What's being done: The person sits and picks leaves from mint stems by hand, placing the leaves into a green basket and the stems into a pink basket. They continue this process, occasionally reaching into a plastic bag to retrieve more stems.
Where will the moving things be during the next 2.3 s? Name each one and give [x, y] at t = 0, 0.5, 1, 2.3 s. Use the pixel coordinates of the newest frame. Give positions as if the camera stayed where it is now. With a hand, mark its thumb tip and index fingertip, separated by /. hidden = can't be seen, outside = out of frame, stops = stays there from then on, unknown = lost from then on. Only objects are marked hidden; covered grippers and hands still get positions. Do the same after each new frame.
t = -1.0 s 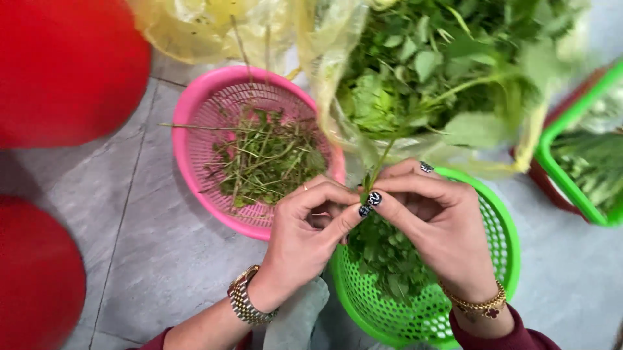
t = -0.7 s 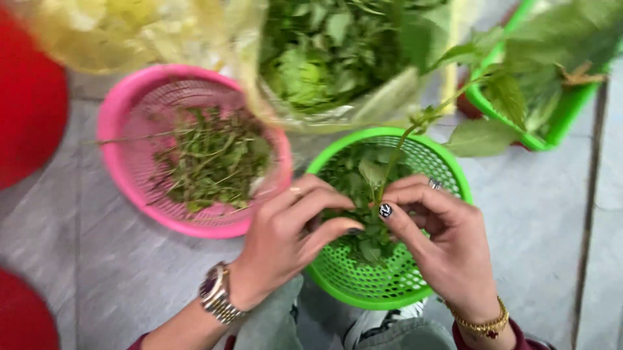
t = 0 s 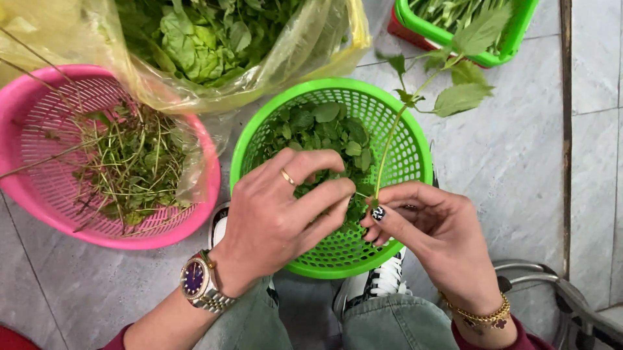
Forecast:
leafy mint stem: [407, 101] [398, 111] [406, 115] [370, 94]
left hand: [347, 187]/[346, 188] [345, 203]/[350, 195] [330, 192]/[336, 185] [350, 209]/[352, 195]
right hand: [376, 219]/[373, 202] [376, 217]/[370, 206] [380, 216]/[371, 213] [368, 204]/[363, 217]

